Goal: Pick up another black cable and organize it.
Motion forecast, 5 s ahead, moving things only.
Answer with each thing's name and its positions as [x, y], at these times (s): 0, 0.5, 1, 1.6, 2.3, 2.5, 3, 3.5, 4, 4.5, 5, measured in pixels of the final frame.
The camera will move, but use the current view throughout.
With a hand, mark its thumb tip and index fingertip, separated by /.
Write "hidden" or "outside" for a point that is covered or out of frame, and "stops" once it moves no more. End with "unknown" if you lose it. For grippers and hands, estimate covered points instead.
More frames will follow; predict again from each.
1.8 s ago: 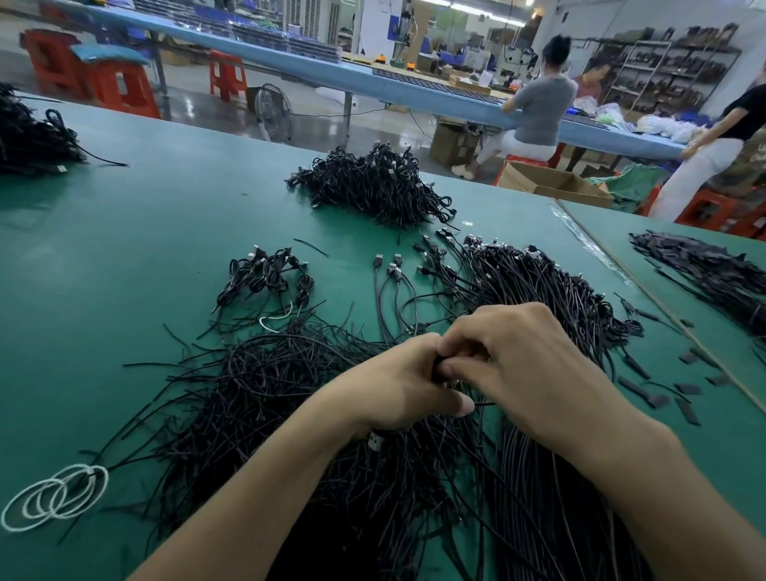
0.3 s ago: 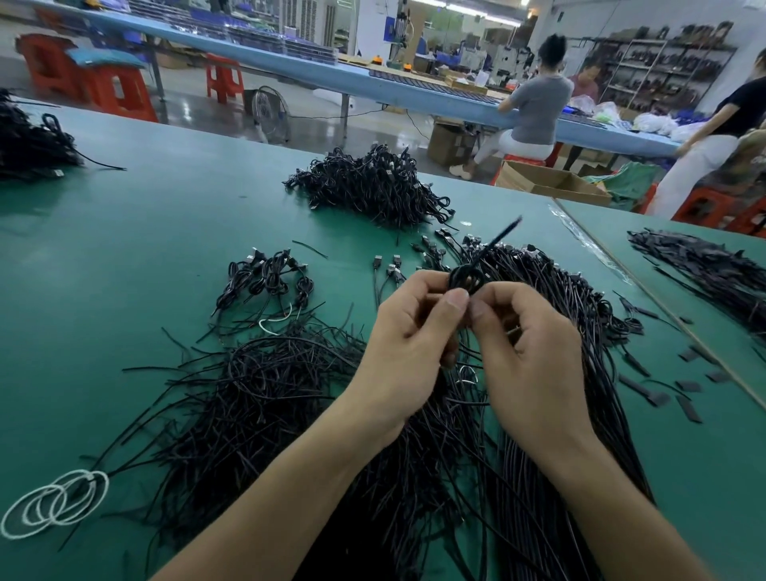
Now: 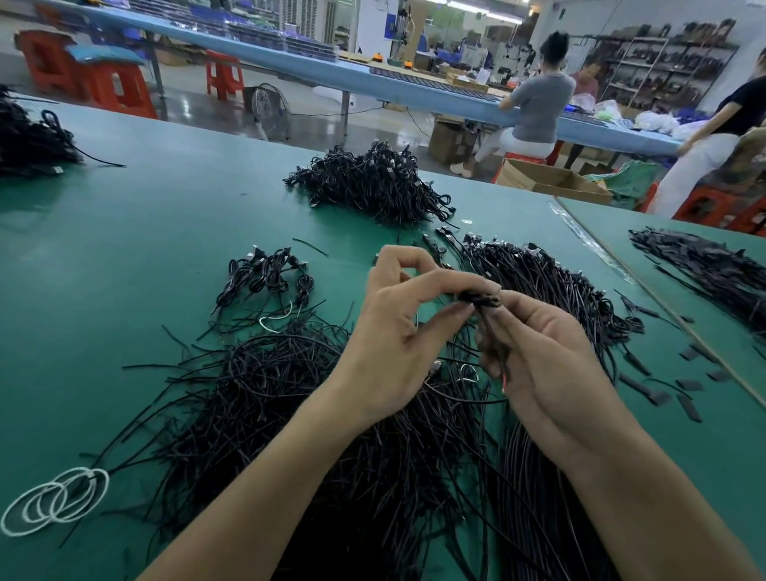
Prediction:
black USB cable: [479, 305] [479, 282] [429, 350] [489, 307] [455, 319] [452, 326] [442, 352] [435, 358] [440, 328] [370, 287] [287, 268]
left hand: [463, 308]/[494, 283] [478, 323]/[446, 286] [430, 284]/[443, 296] [487, 335]/[446, 298] [455, 317]/[483, 360] [425, 271]/[489, 345] [440, 333]/[448, 307] [444, 341]/[445, 355] [436, 293]/[444, 322] [366, 306]/[373, 295] [292, 285]/[276, 266]
right hand: [483, 304]/[467, 311] [478, 300]/[475, 317] [446, 334]/[447, 343] [476, 316]/[468, 324] [471, 315]/[469, 319] [469, 326]/[467, 327] [455, 334]/[454, 341] [444, 339]/[445, 341] [444, 326]/[444, 331] [438, 352]/[438, 354] [397, 365]/[414, 381]

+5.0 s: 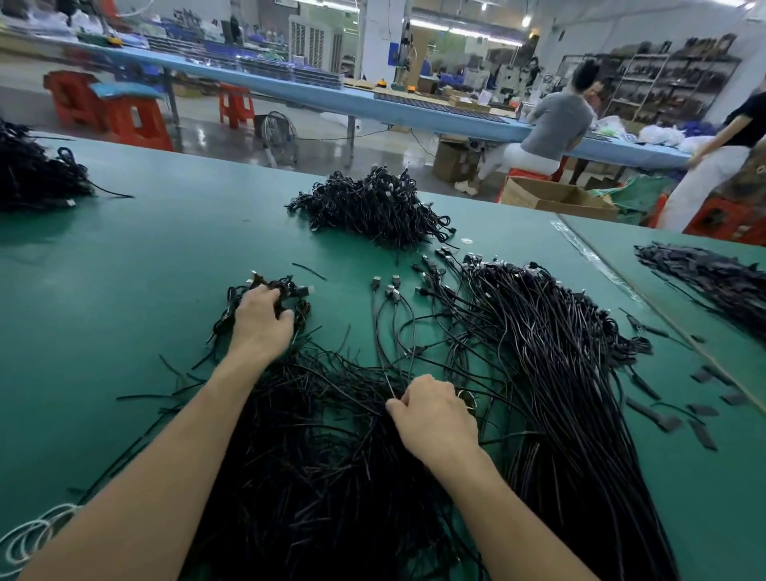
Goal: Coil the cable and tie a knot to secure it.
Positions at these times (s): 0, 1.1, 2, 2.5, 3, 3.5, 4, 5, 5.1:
black USB cable: [393, 365] [410, 323] [360, 367] [384, 346] [362, 356] [347, 369] [386, 373] [391, 387] [387, 366]
left hand: [287, 312]/[273, 293] [409, 340]/[370, 378] [351, 302]/[375, 329] [394, 307]/[365, 368] [356, 297]/[383, 326] [364, 283]/[348, 331] [401, 320]/[424, 363] [401, 316]/[433, 371] [389, 309]/[410, 378]
right hand: [391, 393]/[408, 409] [446, 317]/[427, 336] [400, 397]/[394, 429] [406, 335]/[403, 363] [394, 353]/[384, 373] [400, 340]/[386, 359] [392, 371]/[394, 395] [397, 344]/[409, 352] [401, 342]/[417, 339]

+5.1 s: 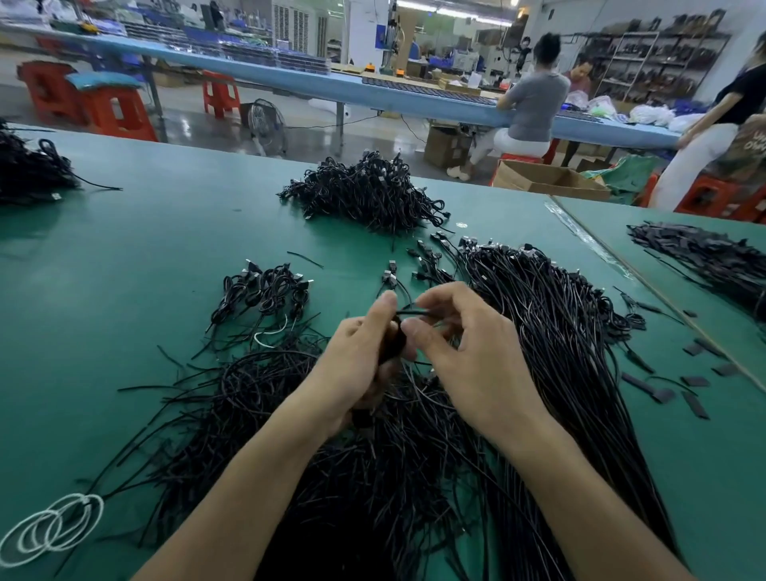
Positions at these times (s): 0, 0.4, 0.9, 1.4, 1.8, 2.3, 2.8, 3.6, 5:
black USB cable: [390, 345] [341, 315] [334, 305] [398, 339] [390, 328] [374, 402] [412, 411] [411, 402] [425, 337]
black twist tie: hidden hidden hidden [381, 307] [377, 327] hidden hidden hidden hidden
left hand: [390, 289]/[413, 356] [340, 261]/[343, 328] [309, 262]/[344, 320] [401, 303]/[422, 313] [381, 276]/[417, 333] [413, 346]/[394, 390] [442, 449]/[438, 441] [440, 385]/[457, 397] [444, 350]/[417, 341]
right hand: [404, 322]/[419, 318] [357, 432]/[382, 443] [398, 408]/[407, 423] [414, 338]/[410, 336] [402, 353]/[403, 352] [392, 377]/[397, 380] [411, 395]/[423, 390] [433, 362]/[435, 359] [435, 341]/[469, 349]

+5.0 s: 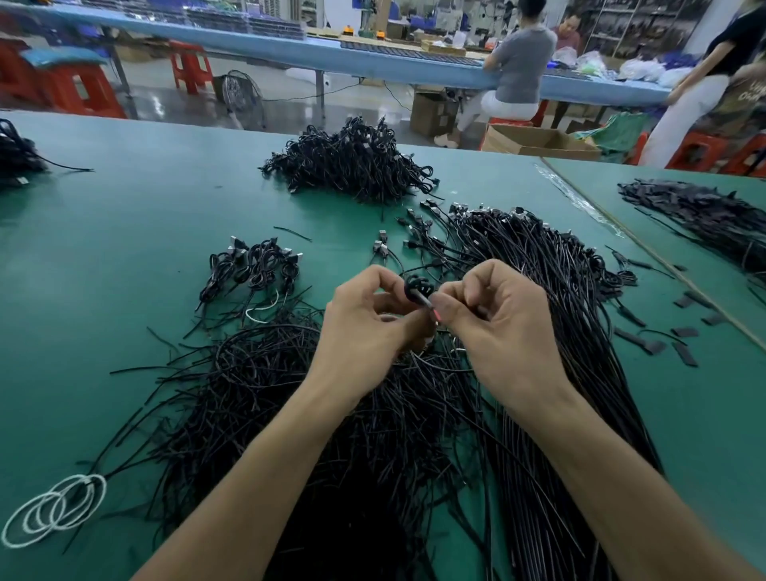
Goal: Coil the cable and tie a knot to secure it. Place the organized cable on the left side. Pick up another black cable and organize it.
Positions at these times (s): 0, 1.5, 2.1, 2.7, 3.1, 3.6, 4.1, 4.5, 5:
black USB cable: [419, 297] [403, 312] [266, 254] hidden hidden hidden hidden hidden hidden
black USB cable: hidden hidden [400, 313] [391, 286] [412, 305] [392, 299] [404, 305] [402, 268] [358, 317]
left hand: [439, 310]/[410, 303] [395, 283]/[421, 296] [260, 265]/[265, 239] [387, 258]/[363, 308] [391, 339]/[386, 350] [393, 302]/[409, 290] [393, 296]/[399, 324] [382, 261]/[375, 308] [325, 224]/[376, 246]
right hand: [429, 301]/[464, 305] [412, 314]/[451, 313] [388, 345]/[384, 333] [396, 283]/[400, 305] [413, 279]/[395, 251] [411, 296]/[397, 302] [419, 295]/[417, 321] [435, 280]/[421, 303] [376, 336]/[413, 368]

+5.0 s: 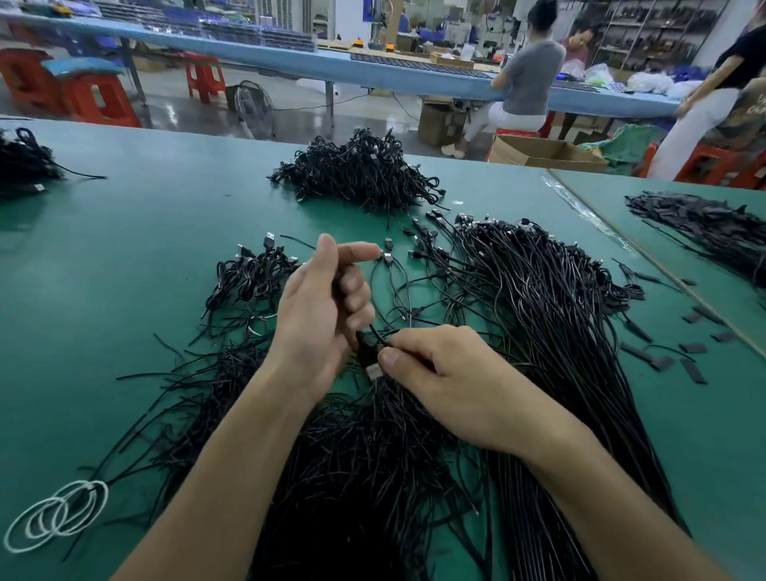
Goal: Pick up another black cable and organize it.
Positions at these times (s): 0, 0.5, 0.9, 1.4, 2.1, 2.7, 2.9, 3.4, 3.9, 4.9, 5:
black USB cable: [363, 329] [373, 319] [341, 305] [362, 317] [333, 296] [371, 338] [343, 324] [324, 308] [390, 330] [395, 347] [399, 353]
left hand: [331, 238]/[381, 260] [391, 260]/[380, 342] [307, 226]/[355, 219] [377, 264]/[372, 340] [312, 227]/[358, 238] [395, 277]/[361, 334] [359, 258]/[347, 305] [317, 255]/[311, 299] [406, 297]/[382, 364] [411, 291]/[440, 331] [413, 292]/[436, 339]
right hand: [380, 349]/[417, 382] [403, 279]/[408, 294] [367, 330]/[377, 360] [395, 268]/[399, 266] [361, 323]/[371, 353] [413, 299]/[427, 300] [422, 331]/[442, 331] [418, 387]/[435, 400] [406, 301]/[408, 299] [401, 305]/[397, 310] [412, 299]/[404, 306]

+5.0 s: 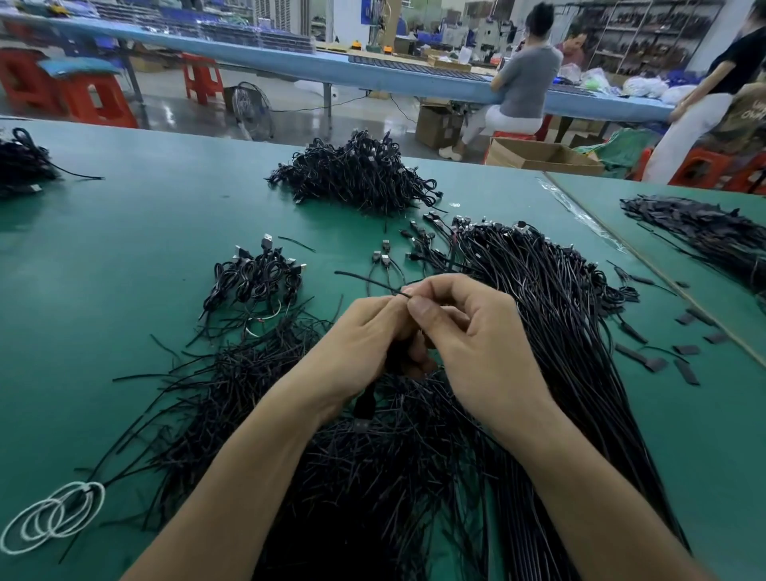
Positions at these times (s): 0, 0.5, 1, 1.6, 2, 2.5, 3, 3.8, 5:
black USB cable: [397, 353] [404, 354] [404, 345] [399, 321] [402, 316] [397, 314] [394, 317] [403, 366] [406, 370]
black twist tie: [381, 285] [399, 285] [394, 306] [430, 281] [418, 298] [391, 295] [371, 294] hidden hidden
left hand: [411, 293]/[434, 340] [409, 290]/[404, 343] [411, 281]/[404, 339] [394, 277]/[402, 311] [394, 266]/[406, 310] [388, 262]/[444, 291] [389, 264]/[393, 341] [433, 373]/[439, 377] [441, 353]/[429, 357]
right hand: [410, 301]/[402, 307] [416, 306]/[416, 308] [420, 317]/[419, 320] [449, 286]/[447, 284] [426, 304]/[424, 308] [421, 311]/[413, 324] [411, 329]/[413, 335] [425, 337]/[426, 346] [414, 337]/[419, 343]

